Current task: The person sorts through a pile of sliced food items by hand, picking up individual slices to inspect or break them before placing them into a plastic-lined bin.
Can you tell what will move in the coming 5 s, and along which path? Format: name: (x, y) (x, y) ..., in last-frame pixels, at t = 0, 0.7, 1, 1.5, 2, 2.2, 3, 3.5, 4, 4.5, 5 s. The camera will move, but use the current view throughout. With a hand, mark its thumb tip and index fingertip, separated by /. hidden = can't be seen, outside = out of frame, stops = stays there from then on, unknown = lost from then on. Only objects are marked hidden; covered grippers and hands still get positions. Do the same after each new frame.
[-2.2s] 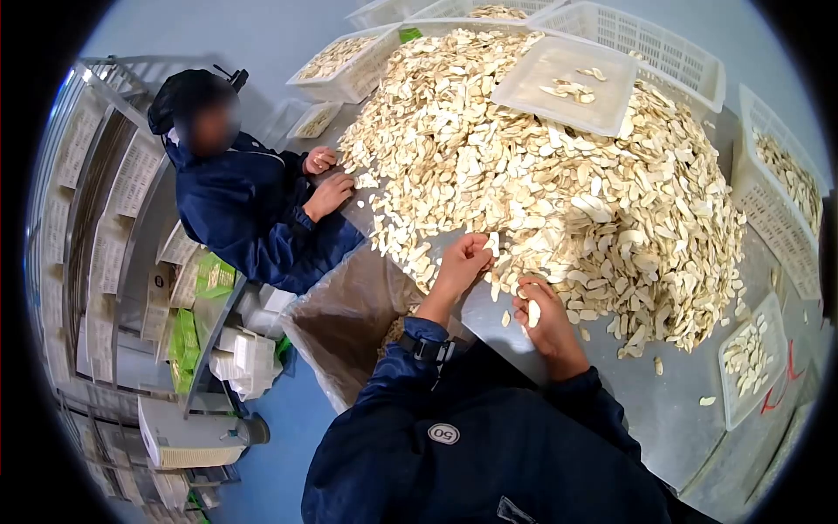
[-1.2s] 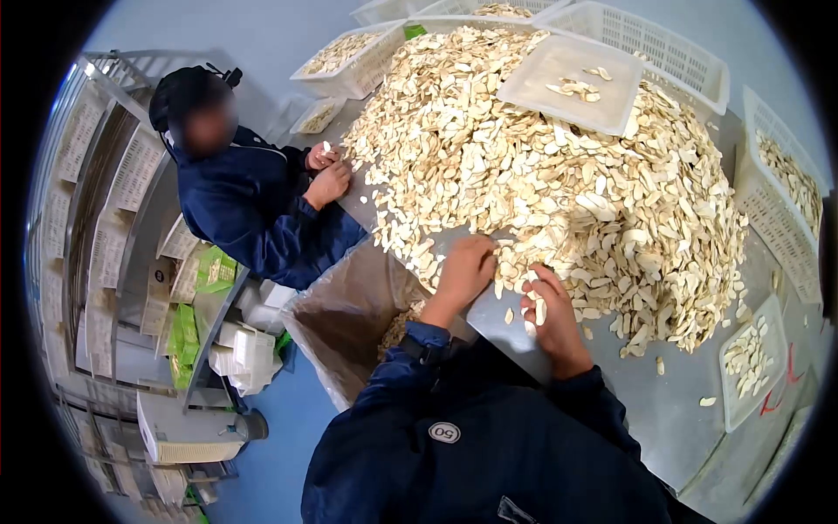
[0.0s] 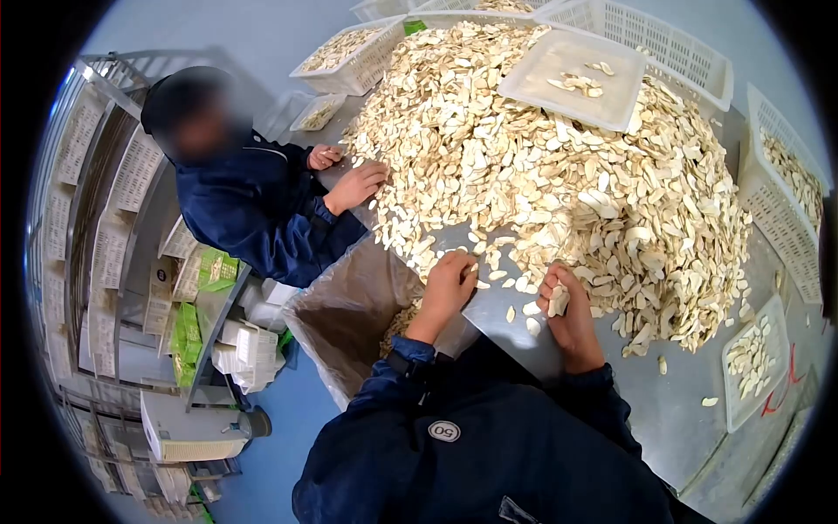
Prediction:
handful of pale dried slices: (558, 300) (560, 304) (561, 302) (559, 303) (554, 306) (553, 306) (544, 306) (549, 305) (547, 311) stops
long pale dried slice: hidden hidden hidden hidden hidden hidden hidden (524, 250) (526, 261) (531, 274) (528, 272)
left hand: (474, 272)/(473, 263) (469, 265)/(471, 258) (496, 261)/(497, 253) (507, 250)/(508, 242) (498, 258)/(497, 252) (487, 254)/(486, 246) (521, 265)/(519, 254) (528, 253)/(528, 242) (516, 255)/(521, 248) (516, 271)/(521, 263) (512, 264)/(513, 267)
right hand: (559, 269)/(554, 272) (556, 272)/(556, 283) (558, 271)/(555, 279) (556, 272)/(552, 276) (546, 275)/(545, 277) (545, 275)/(543, 277) (546, 272)/(534, 268) (548, 276)/(542, 275) (543, 276)/(540, 267) (544, 276)/(541, 274) (541, 279)/(539, 280)

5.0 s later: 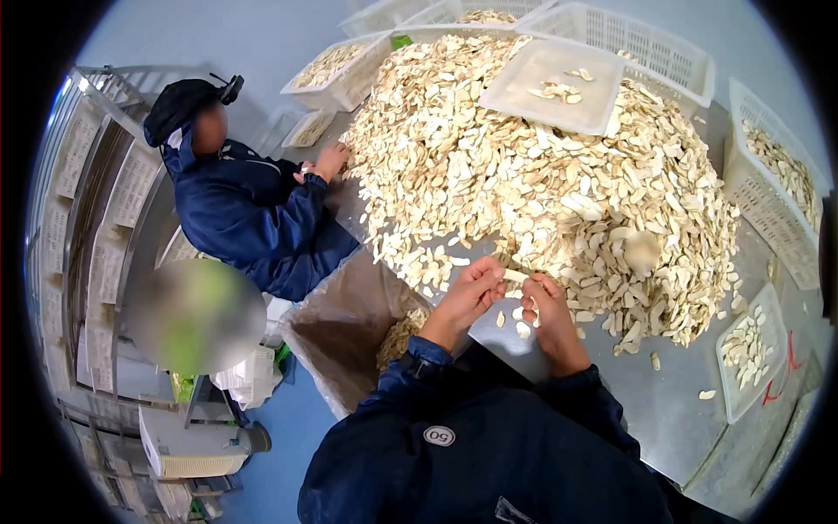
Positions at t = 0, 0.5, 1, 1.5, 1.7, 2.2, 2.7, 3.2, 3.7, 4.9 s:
handful of pale dried slices: (536, 316) (546, 312) (558, 308) (571, 303) (567, 304) (555, 308) (552, 307) (557, 292) (560, 290) (553, 300)
white oblong dried slice: hidden hidden hidden hidden hidden (520, 242) (514, 244) (536, 285) (538, 283) hidden
left hand: (498, 269)/(500, 272) (488, 277)/(485, 281) (458, 268)/(459, 270) (492, 256)/(489, 249) (520, 251)/(515, 246) (515, 245)/(514, 243) (506, 241)/(509, 236) (530, 288)/(532, 282) (526, 281)/(526, 281) (519, 235)/(516, 220)
right hand: (527, 282)/(525, 284) (522, 292)/(516, 297) (581, 190)/(576, 195) (572, 262)/(559, 263) (569, 274)/(556, 274) (549, 280)/(540, 277) (546, 281)/(539, 277) (538, 285)/(536, 285) (543, 278)/(543, 282) (553, 280)/(545, 275)

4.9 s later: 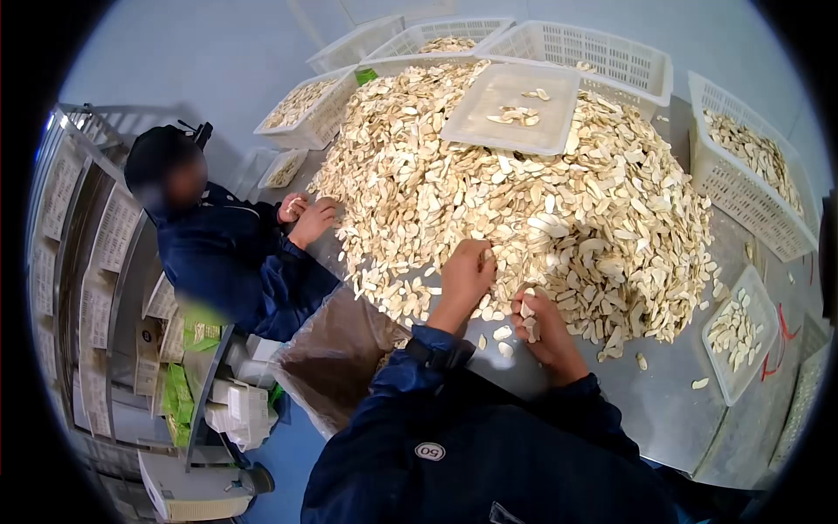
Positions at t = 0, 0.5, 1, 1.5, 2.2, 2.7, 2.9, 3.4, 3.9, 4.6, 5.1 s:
cream dried slice: hidden hidden (490, 274) (502, 296) (507, 297) (507, 297) (506, 297) (510, 295) hidden hidden hidden
left hand: (491, 259)/(487, 245) (493, 285)/(493, 272) (490, 287)/(487, 266) (500, 299)/(500, 283) (502, 300)/(502, 289) (502, 301)/(501, 291) (499, 301)/(501, 291) (504, 305)/(508, 299) (459, 282)/(454, 276) (475, 300)/(475, 289) (462, 295)/(462, 291)
right hand: (527, 299)/(519, 295) (525, 298)/(520, 299) (522, 301)/(517, 297) (509, 308)/(509, 302) (516, 302)/(515, 301) (520, 300)/(519, 297) (515, 306)/(515, 301) (513, 304)/(513, 304) (534, 294)/(527, 288) (527, 296)/(523, 293) unknown

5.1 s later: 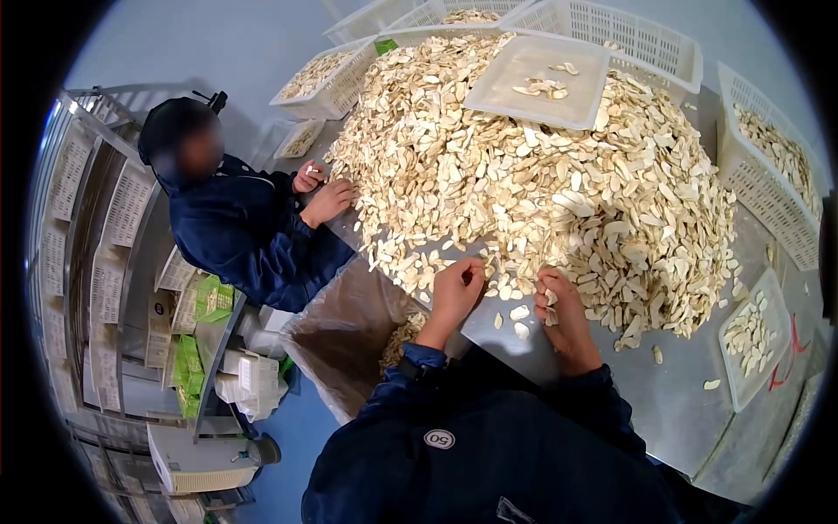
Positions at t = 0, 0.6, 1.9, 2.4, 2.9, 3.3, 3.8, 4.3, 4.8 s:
left hand: (480, 271)/(480, 267) (498, 270)/(500, 251) (455, 270)/(453, 267) (497, 278)/(493, 271) (520, 283)/(524, 269) (481, 273)/(481, 269) (520, 270)/(522, 257) (525, 273)/(529, 262) (531, 274)/(536, 266)

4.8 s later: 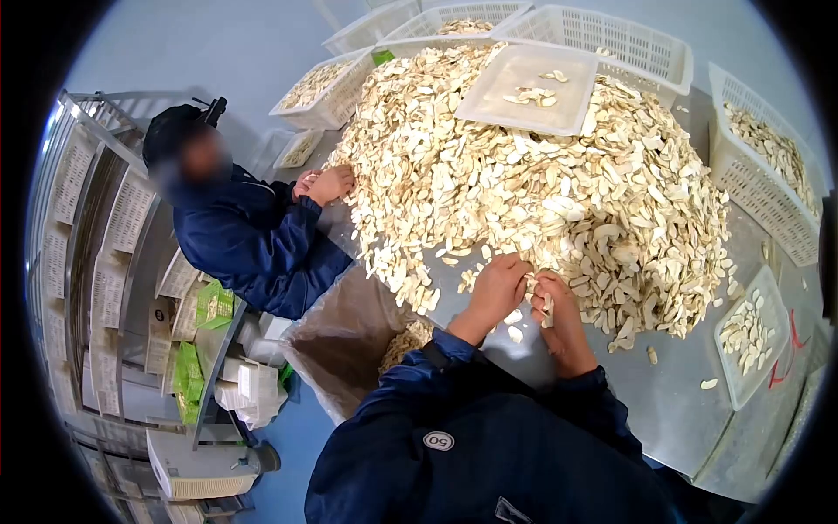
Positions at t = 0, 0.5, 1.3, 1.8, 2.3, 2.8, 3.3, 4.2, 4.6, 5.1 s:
handful of pale dried slices: (547, 310) (547, 311) (548, 310) (546, 311) (537, 317) (532, 321) stops
small pale dried slice: (529, 278) (518, 215) hidden hidden hidden hidden hidden hidden hidden hidden
pale oval dried slice: hidden hidden hidden (507, 255) (520, 283) (514, 291) hidden hidden hidden hidden
left hand: (523, 278)/(528, 270) (512, 213)/(514, 210) (491, 255)/(494, 248) (507, 263)/(503, 248) (518, 292)/(521, 279) (515, 293)/(518, 289) (468, 274)/(462, 264) (433, 253)/(437, 267) (421, 262)/(420, 272) (444, 280)/(438, 269)
right hand: (541, 281)/(538, 277) (543, 280)/(541, 277) (544, 280)/(540, 277) (541, 281)/(537, 278) (528, 286)/(524, 284) (523, 289)/(517, 291) (519, 294)/(515, 289) stops

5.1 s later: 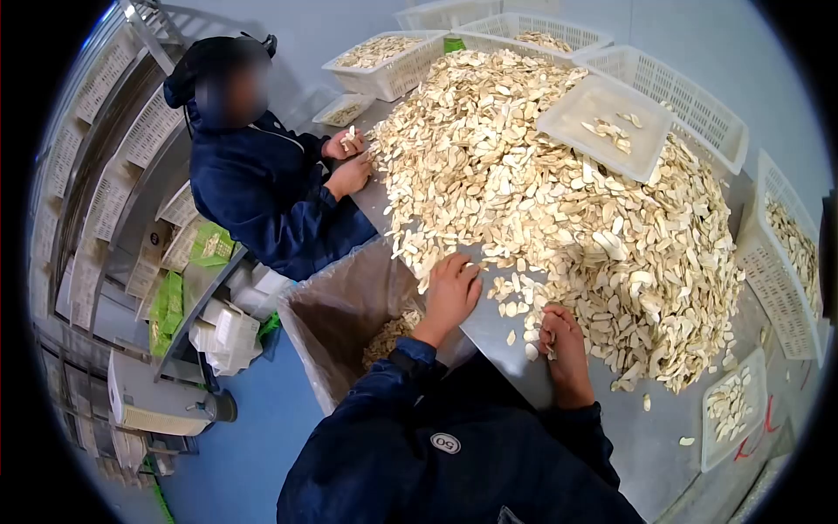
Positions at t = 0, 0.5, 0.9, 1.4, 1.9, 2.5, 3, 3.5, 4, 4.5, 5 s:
handful of pale dried slices: (551, 348) (551, 349) (551, 349) (547, 336) (551, 340) (551, 340) (550, 341) (549, 340) (547, 341) (547, 341) (551, 327)
narrow pale dried slice: hidden hidden hidden hidden hidden hidden hidden hidden hidden (505, 285) (531, 314)
left hand: (478, 282)/(476, 270) (489, 266)/(486, 254) (504, 259)/(500, 255) (512, 290)/(519, 286) (503, 253)/(499, 246) (496, 277)/(504, 264) (468, 273)/(467, 261) (468, 281)/(473, 273) (483, 280)/(477, 272) (506, 294)/(508, 282) (532, 315)/(537, 309)

